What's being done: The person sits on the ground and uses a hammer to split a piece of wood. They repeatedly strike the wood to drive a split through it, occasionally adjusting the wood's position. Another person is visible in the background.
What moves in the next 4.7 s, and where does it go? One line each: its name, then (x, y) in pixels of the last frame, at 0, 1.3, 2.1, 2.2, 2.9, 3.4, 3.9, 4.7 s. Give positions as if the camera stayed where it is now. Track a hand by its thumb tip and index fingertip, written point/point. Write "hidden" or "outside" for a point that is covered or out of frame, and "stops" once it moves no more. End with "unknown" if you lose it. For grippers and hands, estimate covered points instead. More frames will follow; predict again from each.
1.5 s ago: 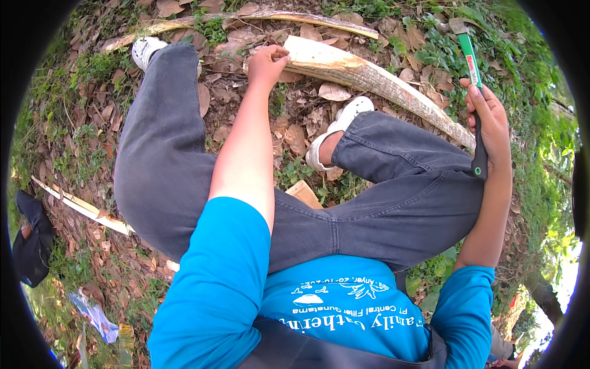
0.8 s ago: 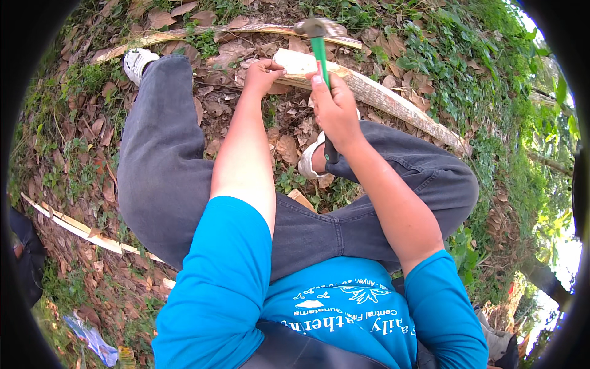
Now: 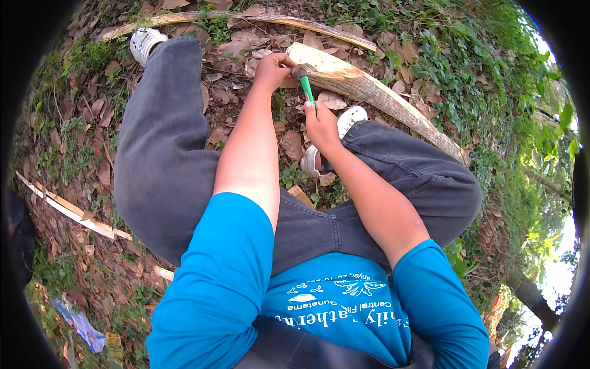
green-handled claw hammer: (311, 100) (318, 90) (326, 86) (332, 87) (342, 96) (355, 109) (331, 115) (319, 101)
left hand: (295, 70)/(294, 66) (293, 68)/(288, 64) (295, 67)/(288, 65) (295, 68)/(289, 67) (283, 84)/(262, 65) (306, 136)/(305, 120) (264, 70)/(275, 39) (289, 67)/(296, 64)
right hand: (310, 99)/(311, 107) (313, 89)/(312, 97) (320, 86)/(320, 93) (318, 88)/(318, 93) (334, 94)/(330, 104) (348, 108)/(344, 107) (327, 116)/(322, 110) (316, 101)/(313, 93)

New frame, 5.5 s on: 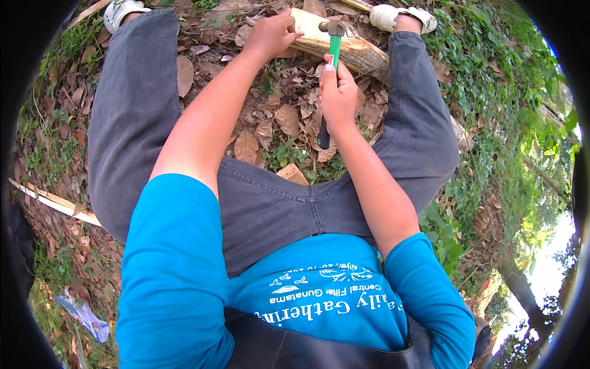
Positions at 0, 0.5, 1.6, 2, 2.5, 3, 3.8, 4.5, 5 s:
green-handled claw hammer: (332, 68) (317, 68) (332, 63) (354, 51) (352, 54) (336, 65) (335, 61) (366, 68) (320, 76)
long curved split log: (376, 63) (376, 63) (376, 63) (376, 63) (376, 63) (373, 62) (369, 61) (358, 52) (365, 59)
left hand: (300, 35)/(286, 32) (293, 35)/(287, 31) (295, 35)/(294, 29) (289, 39)/(292, 29) (292, 36)/(288, 25) (287, 45)/(293, 10) (276, 37)/(294, 7) stops
right hand: (326, 67)/(321, 59) (312, 66)/(311, 58) (321, 63)/(320, 53) (342, 54)/(336, 42) (334, 57)/(331, 45) (328, 63)/(324, 54) (329, 61)/(325, 49) (359, 64)/(354, 49) (326, 67)/(313, 68)

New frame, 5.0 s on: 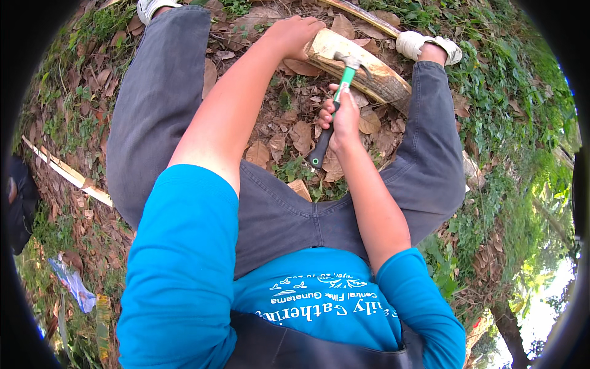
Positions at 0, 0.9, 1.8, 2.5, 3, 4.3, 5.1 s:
green-handled claw hammer: (338, 98) (348, 86) (349, 84) (354, 89) (345, 90) (381, 93) (392, 103)
long curved split log: (387, 85) (385, 84) (382, 83) (386, 87) (388, 87) (363, 76) (365, 76)
right hand: (345, 90)/(332, 89) (341, 88)/(343, 74) (340, 89)/(346, 74) (348, 94)/(355, 75) (340, 89)/(343, 78) (357, 87)/(358, 69) (358, 85)/(353, 76)

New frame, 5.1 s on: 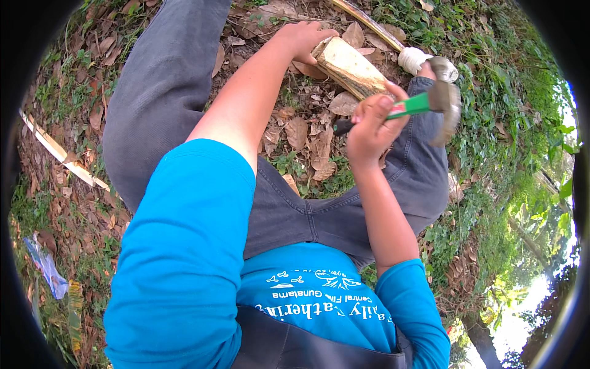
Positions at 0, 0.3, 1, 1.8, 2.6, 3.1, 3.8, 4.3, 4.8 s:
green-handled claw hammer: (396, 111) (391, 101) (387, 102) (355, 94) (344, 94) (366, 101) (463, 130) (446, 143) hidden
long curved split log: (372, 83) (368, 81) (367, 76) (387, 100) (387, 101) (387, 101) (387, 102) (394, 106) (393, 103)
left hand: (310, 59)/(337, 33) (308, 58)/(336, 31) (310, 61)/(337, 35) (313, 61)/(341, 37) (313, 62)/(341, 38) (310, 66)/(336, 36) (327, 72)/(342, 44) (332, 76)/(349, 37) (323, 75)/(335, 35)
right hand: (368, 90)/(364, 81) (367, 86)/(357, 84) (357, 86)/(352, 83) (351, 94)/(344, 102) (341, 85)/(341, 102) (359, 93)/(352, 108) (472, 114)/(464, 120) (426, 153)/(431, 159) (408, 152)/(414, 158)

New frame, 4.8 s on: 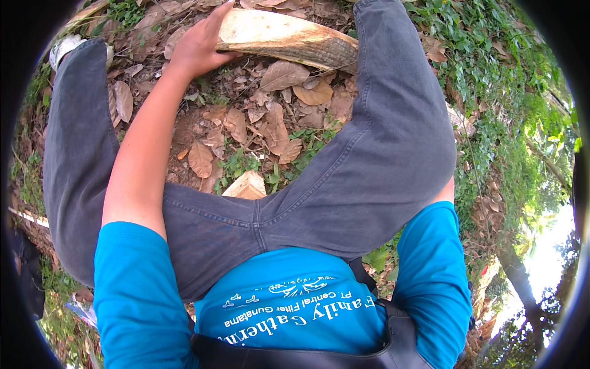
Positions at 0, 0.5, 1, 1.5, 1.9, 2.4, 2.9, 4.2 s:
green-handled claw hammer: hidden hidden hidden (497, 130) (508, 152) (337, 117) (337, 120) (376, 124)
long curved split log: (332, 49) (332, 49) (333, 47) (333, 45) (328, 37) (313, 37) stops
left hand: (235, 52)/(226, 3) (235, 52)/(227, 2) (237, 48)/(222, 3) (225, 58)/(221, 20) (179, 52)/(182, 9) (169, 76)/(162, 62) (174, 116)/(168, 113) (268, 38)/(266, 34)
right hand: (393, 94)/(403, 99) (391, 94)/(401, 99) (402, 90)/(411, 96) (511, 111)/(501, 108) (523, 149)/(494, 125) (329, 91)/(324, 97) (329, 92)/(331, 105) (378, 104)/(365, 113)

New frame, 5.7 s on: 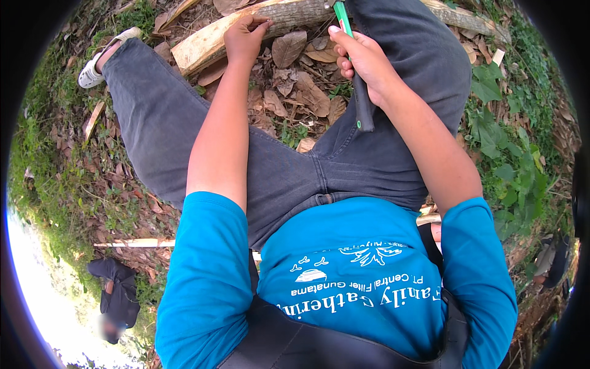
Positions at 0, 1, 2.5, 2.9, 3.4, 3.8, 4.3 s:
green-handled claw hammer: (350, 46) (338, 47) (307, 39) (308, 45) outside outside (311, 48)
left hand: (268, 22)/(266, 20) (277, 23)/(273, 20) (278, 27)/(274, 23) (249, 42)/(234, 9) (224, 48)/(224, 9) (220, 44)/(226, 11) (238, 49)/(214, 15)
right hand: (329, 30)/(332, 42) (323, 37)/(320, 47) (296, 39)/(291, 38) (300, 42)/(294, 40) outside outside (300, 54)/(297, 42)

